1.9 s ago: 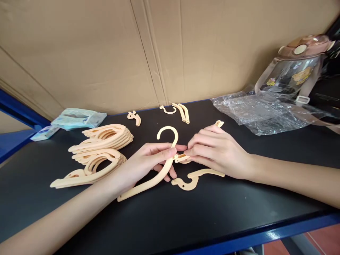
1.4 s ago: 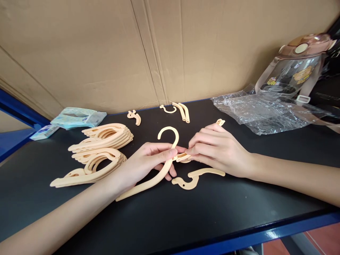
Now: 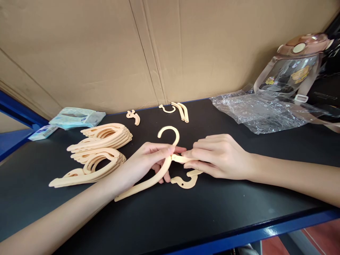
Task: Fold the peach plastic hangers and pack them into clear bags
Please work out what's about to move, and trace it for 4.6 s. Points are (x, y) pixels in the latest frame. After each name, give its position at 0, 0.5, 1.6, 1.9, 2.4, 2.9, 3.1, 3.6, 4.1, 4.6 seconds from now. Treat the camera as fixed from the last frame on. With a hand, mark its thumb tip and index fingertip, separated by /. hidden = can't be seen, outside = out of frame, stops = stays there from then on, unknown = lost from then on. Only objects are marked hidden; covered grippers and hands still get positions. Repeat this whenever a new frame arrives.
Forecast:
peach folding hanger: (171, 157) (172, 160) (182, 139) (187, 132) (187, 140) (183, 140) (183, 139) (184, 137) (185, 141) (188, 142)
peach notched hanger extension: (184, 161) (184, 161) (184, 161) (184, 161) (184, 161) (187, 153) (188, 149) (177, 155) (164, 145) (168, 144)
left hand: (178, 148)/(187, 151) (179, 151)/(187, 155) (186, 162)/(189, 153) (175, 146)/(176, 141) (172, 148)/(178, 145) (180, 162)/(186, 160) (175, 156)/(183, 154) (167, 145)/(171, 152) (174, 149)/(171, 149) (169, 147)/(170, 143)
right hand: (187, 164)/(187, 159) (185, 164)/(188, 158) (188, 144)/(192, 142) (195, 128)/(195, 121) (196, 131)/(192, 132) (190, 144)/(188, 148) (189, 154)/(189, 153) (189, 176)/(190, 170) (189, 154)/(180, 145) (191, 154)/(186, 152)

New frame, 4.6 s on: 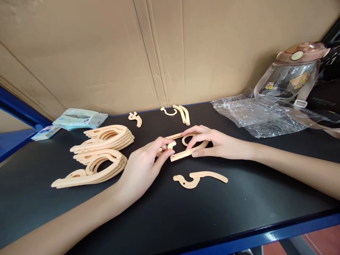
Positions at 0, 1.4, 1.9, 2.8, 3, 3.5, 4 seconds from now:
peach notched hanger extension: (169, 146) hidden hidden (144, 150) (161, 139) (187, 147) (191, 149)
left hand: (171, 149)/(172, 145) (177, 155)/(165, 164) (178, 159)/(177, 151) (170, 162)/(182, 155) (172, 162)/(186, 159) (187, 177)/(192, 167) (178, 169)/(189, 164)
right hand: (192, 156)/(188, 154) (195, 159)/(185, 152) (194, 159)/(186, 153) (195, 163)/(191, 160) (195, 162)/(185, 148) (195, 168)/(180, 138) (194, 166)/(183, 148)

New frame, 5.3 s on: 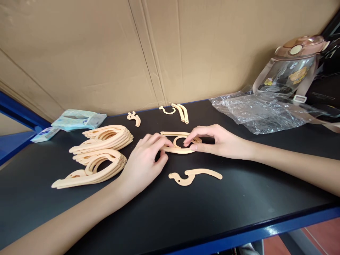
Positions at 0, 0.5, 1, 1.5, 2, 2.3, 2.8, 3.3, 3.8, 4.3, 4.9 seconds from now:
peach folding hanger: (181, 143) (182, 154) (169, 156) (165, 149) (150, 145) (148, 143) (153, 143) stops
peach notched hanger extension: (193, 173) (193, 173) (189, 168) (196, 151) (191, 163) (189, 157) (187, 152) (192, 154) (193, 153) (192, 154) hidden
left hand: (162, 150)/(172, 150) (170, 147)/(173, 145) (163, 148)/(167, 145) (174, 152)/(178, 145) (167, 160)/(179, 148) (173, 159)/(177, 152) (179, 159)/(178, 157) (178, 163)/(182, 161) (179, 160)/(181, 155) (178, 160)/(184, 153) (177, 160)/(179, 158)
right hand: (190, 149)/(185, 146) (189, 139)/(192, 145) (194, 171)/(185, 169) (200, 138)/(191, 146) (192, 174)/(189, 168) (190, 160)/(189, 159) (189, 154)/(189, 155) (189, 161)/(191, 159) (191, 164)/(186, 154) (190, 167)/(174, 143) (190, 169)/(171, 143)

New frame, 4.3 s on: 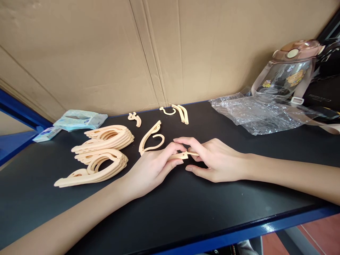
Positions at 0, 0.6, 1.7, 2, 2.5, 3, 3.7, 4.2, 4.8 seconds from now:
peach folding hanger: (155, 144) (154, 144) (156, 145) (156, 145) (157, 147) (161, 144) (172, 140) (176, 140) (175, 152)
peach notched hanger extension: (192, 154) hidden hidden hidden (194, 161) (200, 152) (197, 155) (191, 149) hidden
left hand: (178, 160)/(184, 153) (177, 160)/(179, 158) (182, 161)/(176, 169) (183, 162)/(178, 169) (180, 167)/(180, 167) (178, 165)/(188, 164) (182, 168)/(192, 168) (160, 139)/(168, 133) (157, 147)/(167, 132)
right hand: (190, 166)/(174, 143) (189, 169)/(171, 143) (188, 173)/(167, 152) (189, 173)/(167, 159) (187, 174)/(175, 149) (192, 169)/(185, 140) (193, 181)/(185, 147) (200, 156)/(178, 148) (200, 143)/(178, 142)

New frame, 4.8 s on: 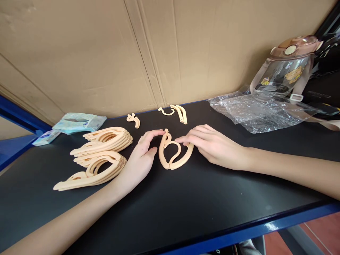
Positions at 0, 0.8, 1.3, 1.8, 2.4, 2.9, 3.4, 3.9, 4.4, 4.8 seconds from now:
peach folding hanger: (174, 152) (181, 153) (181, 153) (183, 153) (181, 154) (182, 154) (182, 156) (181, 156) (177, 155) (109, 154)
left hand: (156, 148)/(166, 133) (174, 158)/(170, 132) (182, 162)/(179, 137) (182, 167)/(183, 141) (185, 170)/(183, 142) (183, 167)/(181, 143) (184, 170)/(182, 142) (185, 171)/(182, 141) (181, 170)/(177, 139) (111, 165)/(112, 137)
right hand: (199, 143)/(177, 143) (186, 162)/(179, 141) (189, 170)/(176, 146) (190, 178)/(180, 157) (190, 176)/(178, 156) (191, 177)/(179, 158) (192, 181)/(176, 160) (192, 181)/(175, 160) (192, 165)/(178, 150) (191, 159)/(182, 146)

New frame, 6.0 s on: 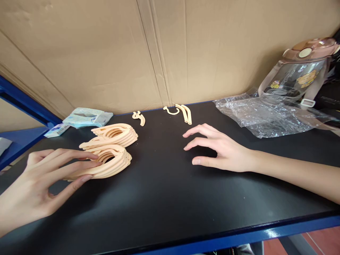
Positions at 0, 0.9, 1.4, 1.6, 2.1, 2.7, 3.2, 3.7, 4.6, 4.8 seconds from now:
pair of peach hanger extensions: (139, 118) (140, 112) (156, 126) (164, 135) (168, 148) (165, 145) (168, 145) (166, 137) stops
peach hanger hook: (172, 111) (172, 111) (172, 111) (172, 111) (172, 111) (179, 136) (188, 151) (192, 168) (199, 159) (202, 158)
pair of curved peach hanger arms: (185, 113) (185, 113) (185, 113) (185, 113) (184, 113) (195, 132) (206, 150) (202, 148) (198, 145) (198, 145)
left hand: (89, 172)/(102, 166) (146, 117)/(139, 126) (171, 141)/(160, 141) (179, 154)/(173, 146) (177, 159)/(176, 152) (172, 154)/(173, 150) (175, 153)/(177, 145) (177, 158)/(183, 159) (186, 172)/(188, 165) (195, 178)/(192, 169)
right hand: (193, 165)/(187, 153) (193, 163)/(188, 155) (193, 157)/(188, 152) (194, 151)/(189, 146) (181, 120)/(180, 106) (195, 148)/(184, 132) (206, 174)/(189, 152) (206, 161)/(190, 142) (204, 154)/(196, 155) (204, 164)/(191, 121)

